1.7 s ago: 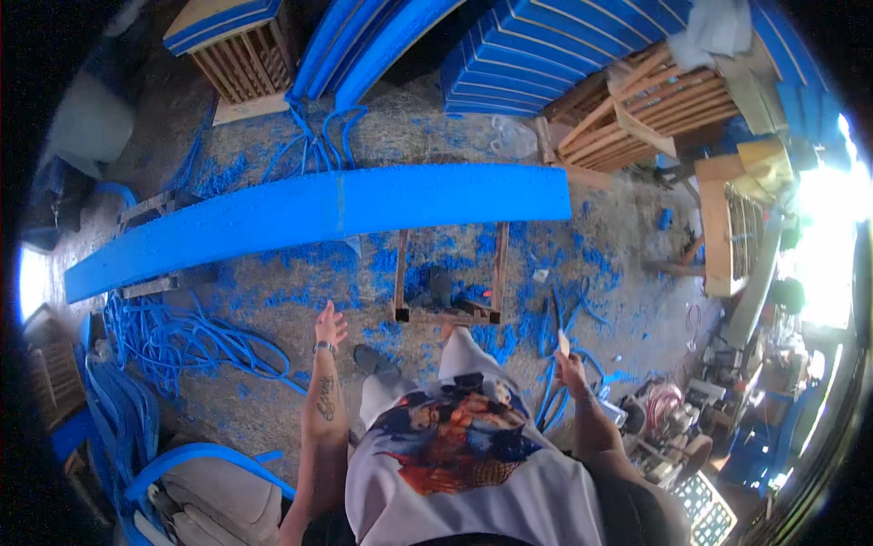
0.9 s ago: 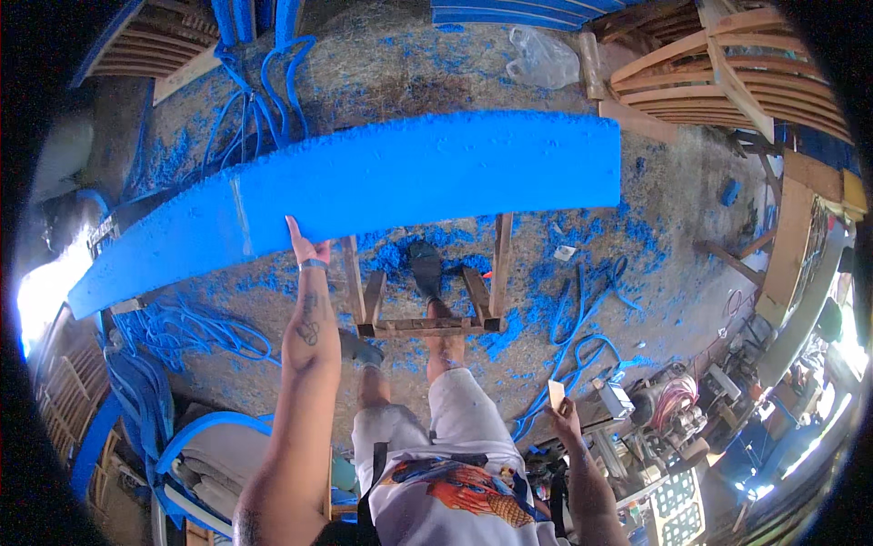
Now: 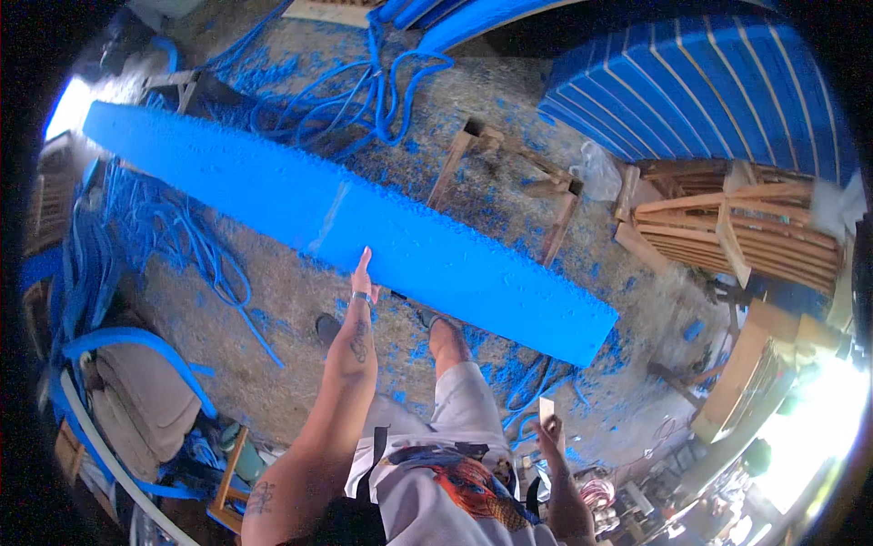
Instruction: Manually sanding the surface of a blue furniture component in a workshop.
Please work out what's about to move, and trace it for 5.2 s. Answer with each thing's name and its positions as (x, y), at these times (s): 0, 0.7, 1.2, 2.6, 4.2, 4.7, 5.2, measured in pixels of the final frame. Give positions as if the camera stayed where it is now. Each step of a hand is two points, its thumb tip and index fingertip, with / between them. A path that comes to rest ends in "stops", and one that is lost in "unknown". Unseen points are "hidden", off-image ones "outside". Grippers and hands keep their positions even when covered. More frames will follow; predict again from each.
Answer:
long blue foam-covered board: (362, 225) (353, 249) (396, 269) hidden (476, 284) stops
small wooden sanding block: (547, 411) (482, 457) (475, 414) (555, 374) (543, 360) (500, 354) (564, 368)
left hand: (365, 249)/(369, 247) (364, 277)/(356, 283) (386, 240)/(380, 208) unknown
right hand: (532, 423)/(550, 414) (469, 463)/(486, 460) (460, 418)/(488, 414) (542, 369)/(558, 376) (525, 356)/(537, 362) (499, 353)/(525, 355) (546, 373)/(567, 371)

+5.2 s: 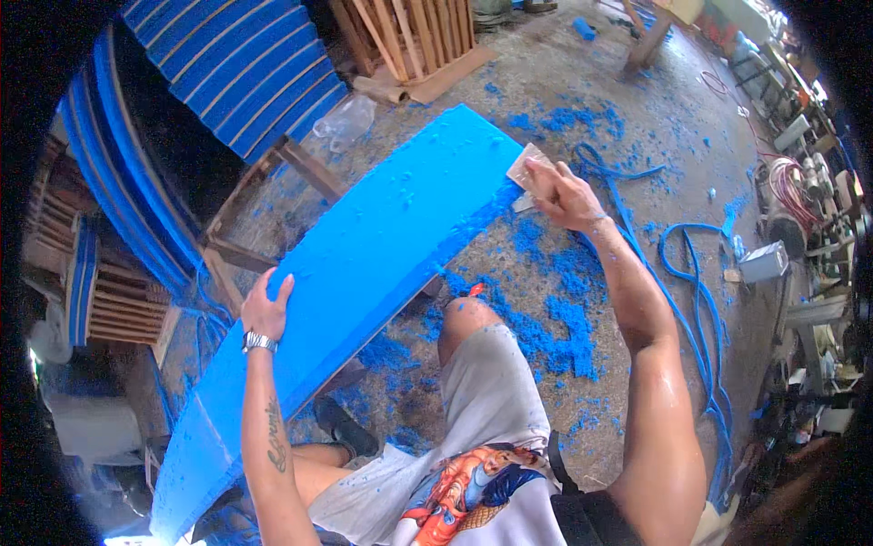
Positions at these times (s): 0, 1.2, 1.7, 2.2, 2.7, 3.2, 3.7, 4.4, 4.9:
small wooden sanding block: (531, 169) (587, 152) (590, 154) (538, 161) (520, 207) (508, 235) (524, 201) (426, 284) (516, 191)
right hand: (541, 204)/(535, 164) (573, 177)/(572, 148) (567, 179)/(582, 146) (531, 196)/(552, 166) (500, 212)/(527, 187) (478, 236)/(503, 213) (480, 227)/(506, 208) (434, 298)/(437, 259) (469, 238)/(477, 210)

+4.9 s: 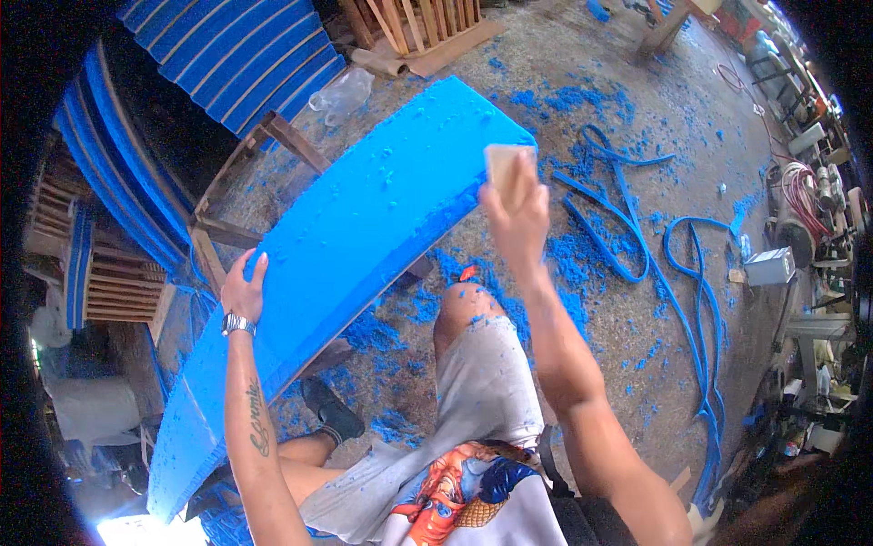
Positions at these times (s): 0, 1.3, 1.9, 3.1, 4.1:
long blue foam-covered board: (311, 273) (306, 284) (304, 279) (301, 282) (292, 303)
small wooden sanding block: (509, 172) (420, 243) (415, 267) (371, 313) (427, 218)
left hand: (263, 257)/(251, 251) (271, 251)/(257, 245) (277, 245)/(261, 236) (275, 244)/(261, 237) (270, 258)/(256, 252)
right hand: (456, 221)/(465, 191) (401, 277)/(418, 237) (392, 294)/(416, 252) (364, 332)/(372, 294) (404, 259)/(434, 220)

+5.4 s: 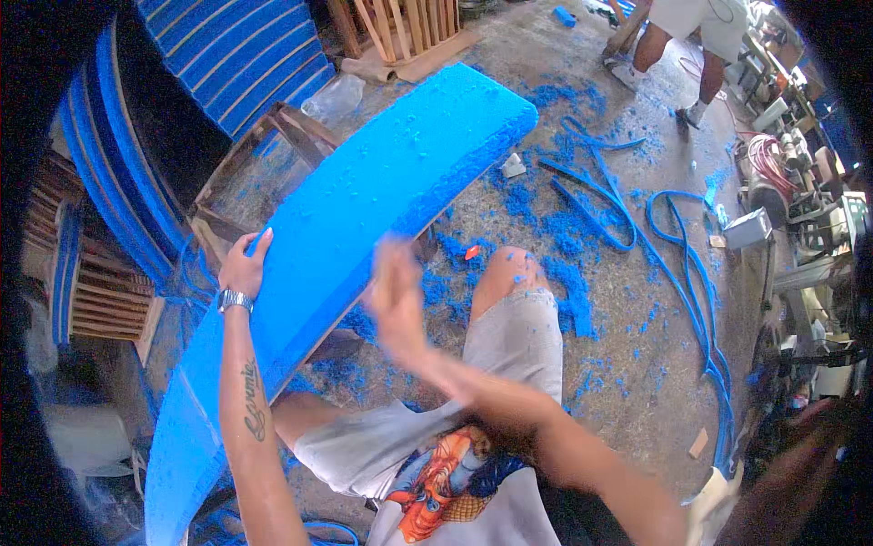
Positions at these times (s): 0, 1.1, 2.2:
long blue foam-covered board: (308, 265) (299, 284) (297, 313)
small wooden sanding block: (390, 268) (365, 307) (404, 245)
left hand: (269, 234)/(255, 236) (274, 232)/(260, 237) (302, 233)/(287, 220)
right hand: (384, 273)/(411, 231) (375, 292)/(401, 255) (386, 285)/(409, 248)

